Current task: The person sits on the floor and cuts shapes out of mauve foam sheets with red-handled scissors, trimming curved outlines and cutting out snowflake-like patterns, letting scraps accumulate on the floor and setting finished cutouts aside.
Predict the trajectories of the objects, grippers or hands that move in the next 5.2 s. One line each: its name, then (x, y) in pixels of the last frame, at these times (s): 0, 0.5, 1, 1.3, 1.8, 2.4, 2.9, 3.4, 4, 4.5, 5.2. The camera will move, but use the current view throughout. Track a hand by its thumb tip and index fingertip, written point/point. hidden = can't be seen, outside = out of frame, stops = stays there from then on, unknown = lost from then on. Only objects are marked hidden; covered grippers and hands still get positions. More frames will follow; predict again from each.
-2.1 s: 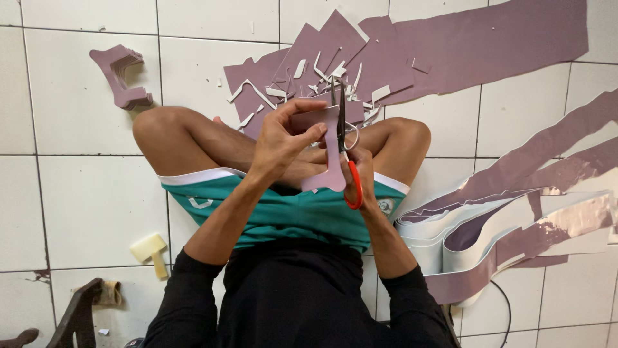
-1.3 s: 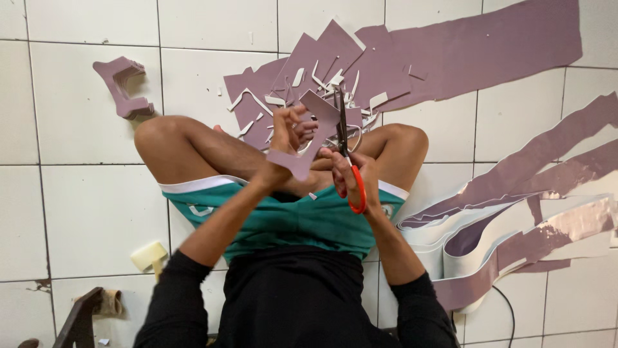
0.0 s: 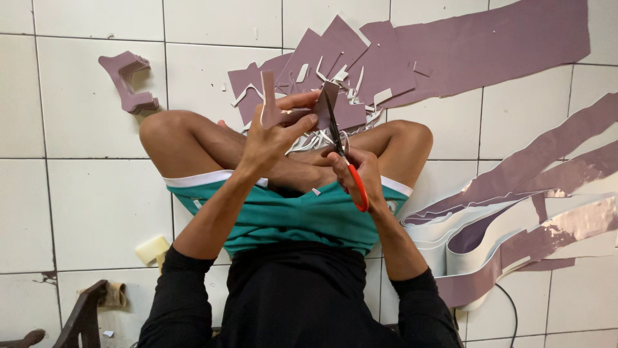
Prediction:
red-handled scissors: (344, 158) (332, 151) (336, 124) (342, 123) (297, 132) (256, 151) (264, 138) (339, 140) (347, 146) (340, 145) (335, 125)
mauve U-shaped foam cutout: (297, 114) (285, 111) (291, 90) (299, 83) (176, 67) (106, 52) (101, 36) hidden hidden hidden hidden
mauve foam piece with notched outline: hidden hidden hidden hidden hidden hidden hidden (316, 91) (327, 33) (289, 25) (300, 45)
left hand: (313, 119)/(316, 94) (301, 111)/(306, 95) (310, 81)/(314, 67) (320, 73)/(322, 60) (177, 60)/(177, 65) (115, 36)/(58, 28) (122, 17)/outside (301, 58)/(298, 47) (304, 56)/(305, 53) (271, 46)/(277, 30) (291, 61)/(290, 38)
right hand: (333, 156)/(326, 161) (322, 144)/(306, 145) (332, 111)/(310, 122) (337, 107)/(319, 133) (294, 122)/(280, 136) (247, 143)/(245, 160) (256, 129)/(251, 145) (342, 133)/(323, 143) (343, 137)/(328, 145) (332, 140)/(323, 147) (324, 120)/(310, 107)

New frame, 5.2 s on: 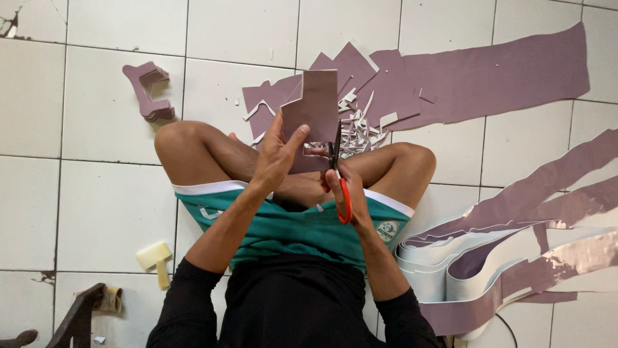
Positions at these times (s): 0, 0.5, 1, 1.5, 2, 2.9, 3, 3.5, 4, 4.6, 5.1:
red-handled scissors: (339, 174) (339, 175) (339, 180) (354, 162) (332, 172) (334, 179) (330, 184) (330, 176) (330, 173) (335, 174) (339, 175)
mauve foam piece with notched outline: (314, 114) (310, 122) (303, 149) (321, 126) (286, 96) (290, 87) (292, 86) (317, 98) (321, 99) (333, 123) (336, 117)
left hand: (307, 127)/(307, 107) (305, 129)/(306, 109) (295, 152)/(294, 144) (321, 153)/(323, 142) (304, 125)/(302, 112) (288, 107)/(278, 80) (287, 105)/(280, 77) (305, 121)/(306, 89) (306, 123)/(306, 91) (309, 133)/(317, 120) (311, 135)/(316, 125)
right hand: (330, 172)/(319, 157) (333, 173)/(322, 182) (334, 180)/(325, 190) (331, 164)/(336, 156) (325, 170)/(316, 169) (321, 184)/(329, 164) (328, 182)/(315, 185) (319, 173)/(313, 165) (319, 171)/(315, 177) (324, 170)/(312, 164) (331, 170)/(317, 174)

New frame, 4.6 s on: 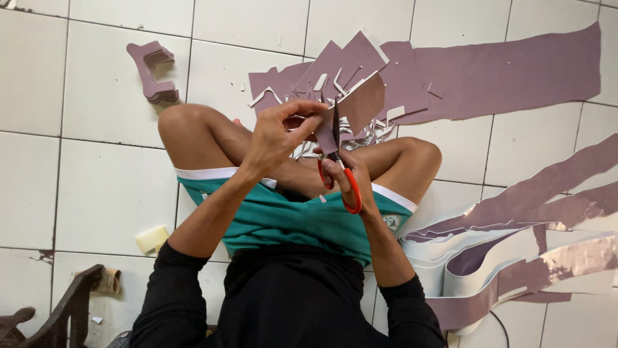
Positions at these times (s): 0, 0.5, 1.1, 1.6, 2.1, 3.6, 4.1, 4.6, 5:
mauve foam piece with notched outline: (340, 111) (343, 105) (343, 96) (343, 98) (343, 99) (338, 139) (347, 136) (361, 128) (364, 129)
left hand: (315, 120)/(324, 108) (317, 123)/(322, 113) (324, 120)/(318, 102) (325, 119)/(327, 90) (329, 123)/(327, 93) (320, 115)/(319, 99) (320, 118)/(318, 108) (325, 122)/(320, 113) (328, 122)/(324, 114)
right hand: (328, 160)/(316, 153) (336, 159)/(321, 163) (336, 157)/(322, 162) (330, 156)/(316, 152) (332, 157)/(321, 161) (329, 162)/(319, 149) (337, 157)/(320, 160) (338, 155)/(323, 158) (336, 155)/(325, 162)

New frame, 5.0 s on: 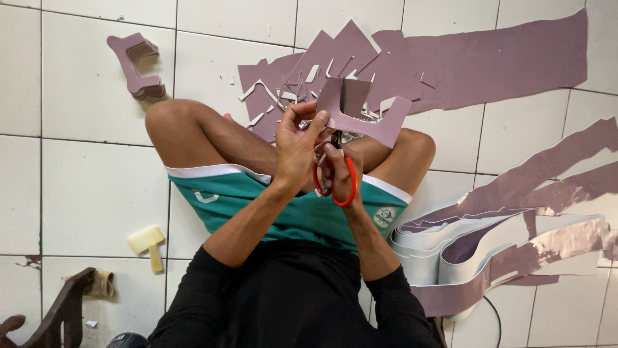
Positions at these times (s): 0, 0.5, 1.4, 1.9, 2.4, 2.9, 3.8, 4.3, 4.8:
red-handled scissors: (337, 152) (365, 138) (325, 159) (323, 158) (327, 159) (334, 156) (337, 155) stops
mauve foam piece with notched outline: (358, 121) (298, 153) (266, 90) (272, 95) (273, 98) (289, 119) (294, 125) (287, 99) (299, 88)
left hand: (321, 114)/(317, 106) (297, 116)/(312, 109) (292, 101)/(284, 67) (300, 106)/(292, 73) (301, 107)/(295, 79) (310, 120)/(308, 106) (317, 125)/(315, 108) (312, 118)/(310, 101) (323, 125)/(313, 100)
right hand: (331, 148)/(320, 155) (342, 140)/(346, 126) (318, 158)/(310, 153) (314, 153)/(306, 147) (313, 157)/(312, 164) (322, 154)/(310, 146) (328, 149)/(321, 157) (326, 157)/(319, 158) (328, 151)/(320, 150)

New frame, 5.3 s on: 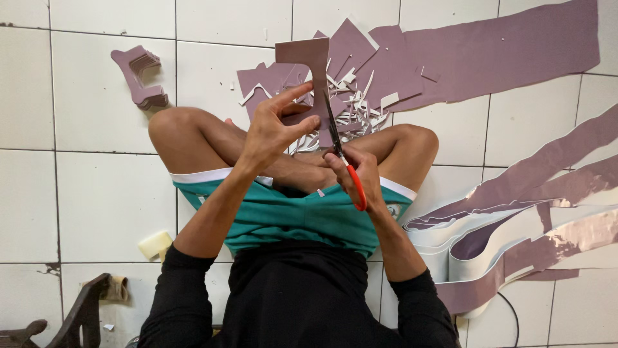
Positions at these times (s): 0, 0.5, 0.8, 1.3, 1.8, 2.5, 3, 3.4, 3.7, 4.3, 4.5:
mauve foam piece with notched outline: (318, 85) (322, 92) (322, 96) (327, 110) (325, 121) (336, 146) (322, 155) (309, 152) (313, 143) (294, 135) (289, 126)
left hand: (316, 121)/(310, 84) (317, 117)/(318, 98) (321, 118)/(320, 101) (324, 125)/(323, 100) (320, 114)/(307, 74) (324, 123)/(321, 109) (319, 129)/(321, 114) (306, 130)/(304, 106) (321, 139)/(304, 115) (313, 127)/(295, 95) (310, 123)/(301, 96)
right hand: (329, 156)/(327, 158) (328, 151)/(317, 149) (330, 152)/(321, 160) (324, 153)/(325, 160) (327, 161)/(320, 167) (330, 153)/(320, 154) (332, 156)/(325, 151) (331, 161)/(323, 162) (329, 149)/(326, 156) (323, 147)/(312, 145) (322, 149)/(313, 151)

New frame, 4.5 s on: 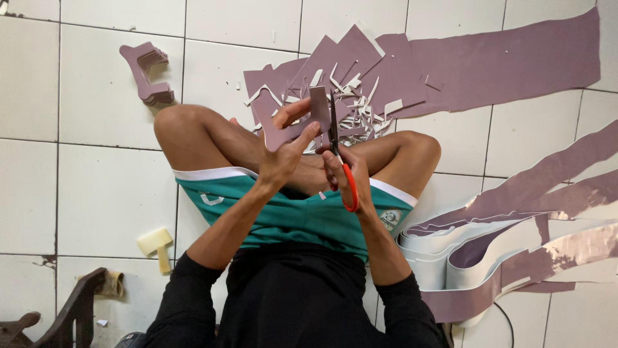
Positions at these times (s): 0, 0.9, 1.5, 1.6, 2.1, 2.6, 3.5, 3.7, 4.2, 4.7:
red-handled scissors: (340, 159) (342, 162) (342, 160) (343, 161) (296, 166) (279, 169) (274, 157) (305, 133) (319, 127) (301, 133)
mauve foam piece with notched outline: (295, 128) (300, 129) (307, 131) (307, 131) (161, 80) (153, 81) hidden hidden hidden hidden
stack of mauve U-shaped cutouts: (146, 74) (146, 74) (146, 74) (146, 74) (146, 74) (146, 74) (155, 59) (200, 65) (293, 130) (325, 169)
left hand: (317, 125)/(308, 99) (316, 128)/(318, 117) (323, 126)/(323, 115) (325, 126)/(324, 113) (168, 78)/(170, 82) (165, 71)/(114, 50) (164, 54)/(156, 51) (213, 58)/(225, 48) (304, 128)/(315, 120) (333, 172)/(341, 173)
right hand: (327, 152)/(318, 154) (332, 157)/(319, 157) (337, 152)/(322, 162) (337, 150)/(325, 167) (290, 158)/(284, 171) (273, 163)/(270, 176) (264, 154)/(264, 165) (289, 138)/(303, 124) (304, 143)/(299, 122) (319, 149)/(317, 131)

